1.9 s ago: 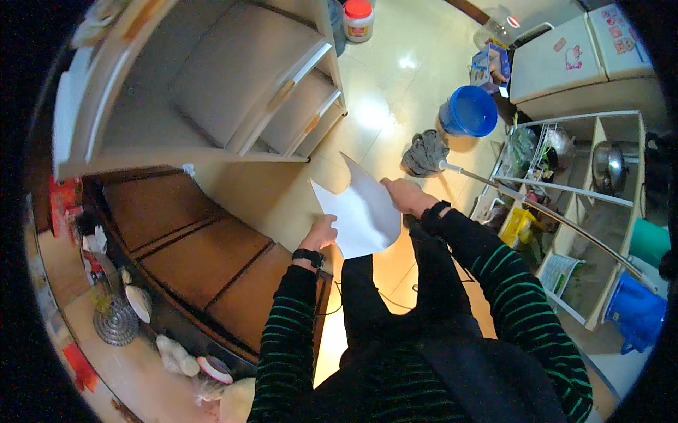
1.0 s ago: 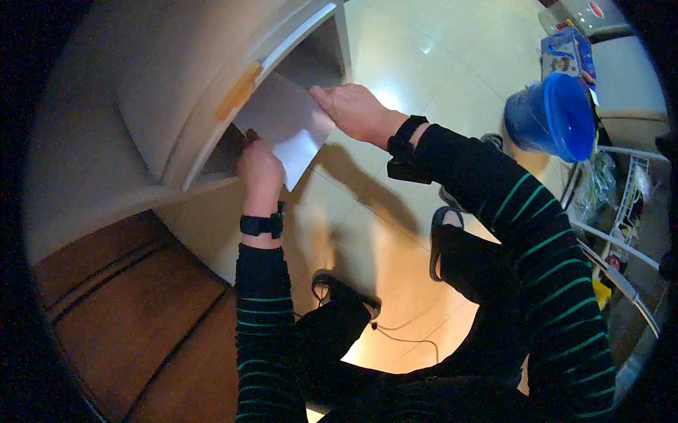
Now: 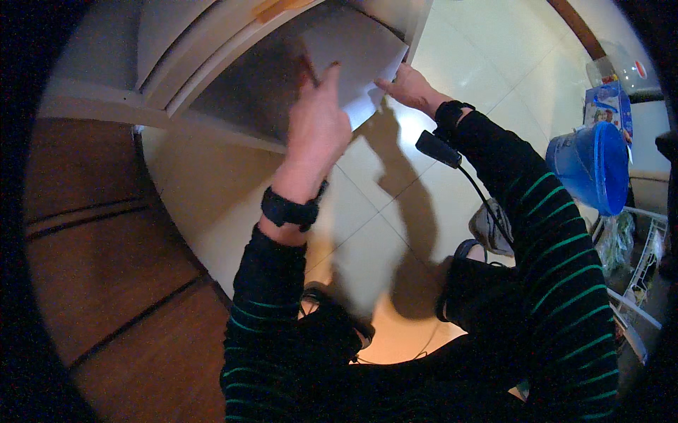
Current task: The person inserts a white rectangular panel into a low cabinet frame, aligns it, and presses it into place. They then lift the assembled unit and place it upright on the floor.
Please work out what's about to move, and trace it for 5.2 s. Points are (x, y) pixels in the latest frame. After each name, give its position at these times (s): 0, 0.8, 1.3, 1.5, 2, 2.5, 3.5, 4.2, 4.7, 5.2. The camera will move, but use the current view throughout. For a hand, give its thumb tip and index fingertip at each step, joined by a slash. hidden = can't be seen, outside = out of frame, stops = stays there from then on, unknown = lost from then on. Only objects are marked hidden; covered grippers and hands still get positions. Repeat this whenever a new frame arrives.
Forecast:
white rectangular panel: (350, 58) (332, 82) (315, 68) (315, 73) (324, 76) (317, 69) (320, 73) (336, 69) (328, 80) (338, 76)
left hand: (328, 111)/(335, 73) (312, 125)/(304, 121) (304, 120)/(290, 111) (305, 125)/(291, 116) (337, 140)/(320, 129) (324, 126)/(315, 102) (303, 121)/(290, 106) (335, 121)/(306, 98) (337, 123)/(307, 103) (354, 118)/(313, 101)
right hand: (374, 81)/(380, 68) (368, 81)/(372, 64) (368, 86)/(379, 67) (374, 104)/(389, 94) (395, 110)/(398, 91) (386, 75)/(366, 64) (393, 69)/(379, 56) (403, 68)/(392, 52) (402, 60)/(393, 44) (403, 87)/(384, 67)

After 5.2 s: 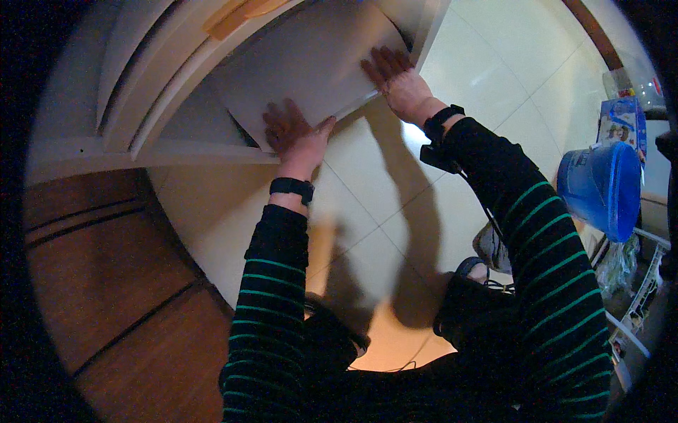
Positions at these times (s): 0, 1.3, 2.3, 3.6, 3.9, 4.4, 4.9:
white rectangular panel: (312, 72) (304, 80) (306, 75) (314, 73) (334, 76) (321, 82) (321, 70)
left hand: (329, 120)/(285, 100) (304, 127)/(266, 122) (283, 85)/(249, 92) (322, 117)/(281, 99) (340, 119)/(299, 92) unknown
right hand: (388, 85)/(365, 62) (389, 98)/(361, 65) (384, 102)/(361, 70) (385, 104)/(364, 70) (361, 104)/(372, 67) (369, 101)/(360, 70) (373, 91)/(362, 69)

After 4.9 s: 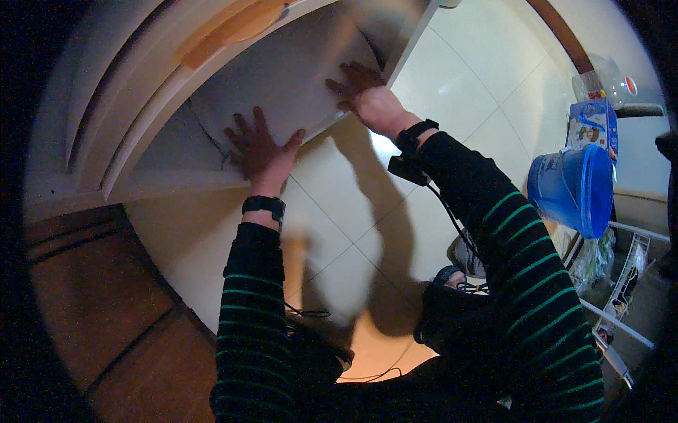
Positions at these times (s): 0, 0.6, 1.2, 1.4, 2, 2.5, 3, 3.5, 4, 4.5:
white rectangular panel: (288, 85) (288, 81) (312, 85) (330, 88) (308, 100) (312, 98) (311, 98) (305, 101) (305, 102) (310, 100)
right hand: (342, 107)/(331, 83) (321, 106)/(349, 68) (350, 106)/(355, 73) (367, 99)/(370, 66) (367, 115)/(365, 80) (373, 116)/(365, 76) (373, 117)/(364, 75) stops

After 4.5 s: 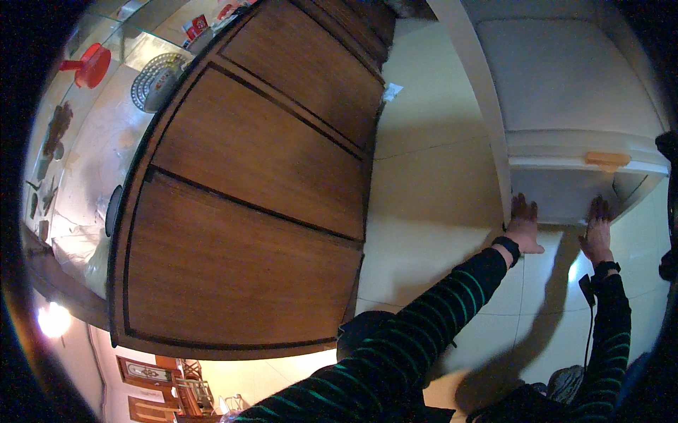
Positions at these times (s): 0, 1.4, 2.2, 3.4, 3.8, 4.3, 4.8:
white rectangular panel: (557, 196) (546, 176) (518, 196) (519, 215) (525, 224) stops
right hand: (583, 237)/(595, 200) (566, 225)/(568, 189) (551, 226)/(550, 194) unknown

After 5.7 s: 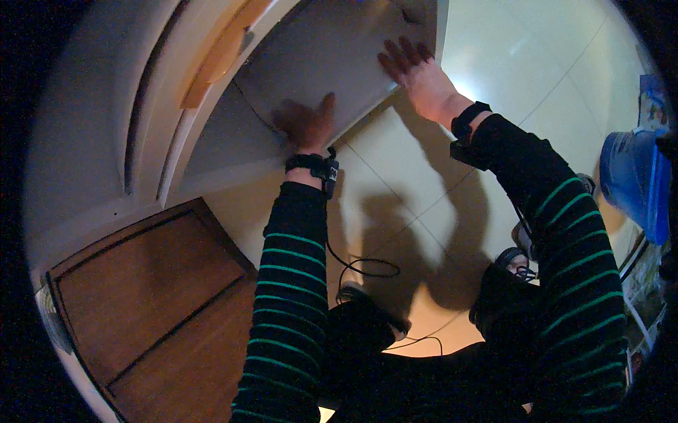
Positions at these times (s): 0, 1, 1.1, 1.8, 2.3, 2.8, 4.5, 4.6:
white rectangular panel: (323, 66) (319, 80) (316, 78) (315, 62) (320, 57) (338, 70) (333, 68) (331, 70)
left hand: (334, 96)/(286, 102) (309, 72)/(280, 96) (307, 70)/(278, 94) (309, 75)/(272, 94) (343, 109)/(279, 101) (354, 132)/(298, 102) (331, 149)/(308, 117) (330, 149)/(308, 117)
right hand: (418, 85)/(382, 55) (398, 94)/(367, 68) (398, 93)/(366, 66) (400, 80)/(365, 52) (410, 80)/(371, 47) (413, 83)/(399, 57) (362, 94)/(361, 47) (360, 100)/(355, 55)

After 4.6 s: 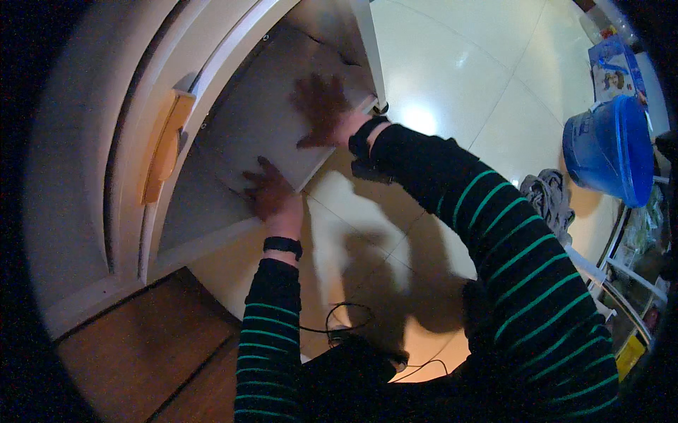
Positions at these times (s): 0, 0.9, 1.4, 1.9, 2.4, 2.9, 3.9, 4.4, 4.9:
white rectangular panel: (275, 114) (281, 115) (282, 112) (270, 109) (305, 123) (300, 129) (320, 146) (321, 132) (313, 126)
left hand: (284, 189)/(260, 160) (295, 191)/(262, 156) (304, 171)/(266, 151) (305, 108)/(307, 83) (318, 67)/(320, 52) (316, 62)/(316, 47) (336, 64)/(331, 48) (334, 57)/(329, 43) (335, 54)/(329, 40)
right hand: (303, 138)/(294, 98) (318, 123)/(322, 82) (320, 130)/(324, 85) (316, 130)/(322, 87) (317, 136)/(325, 91) (317, 137)/(327, 88) (330, 131)/(338, 120) (332, 122)/(340, 106) (334, 141)/(345, 115)

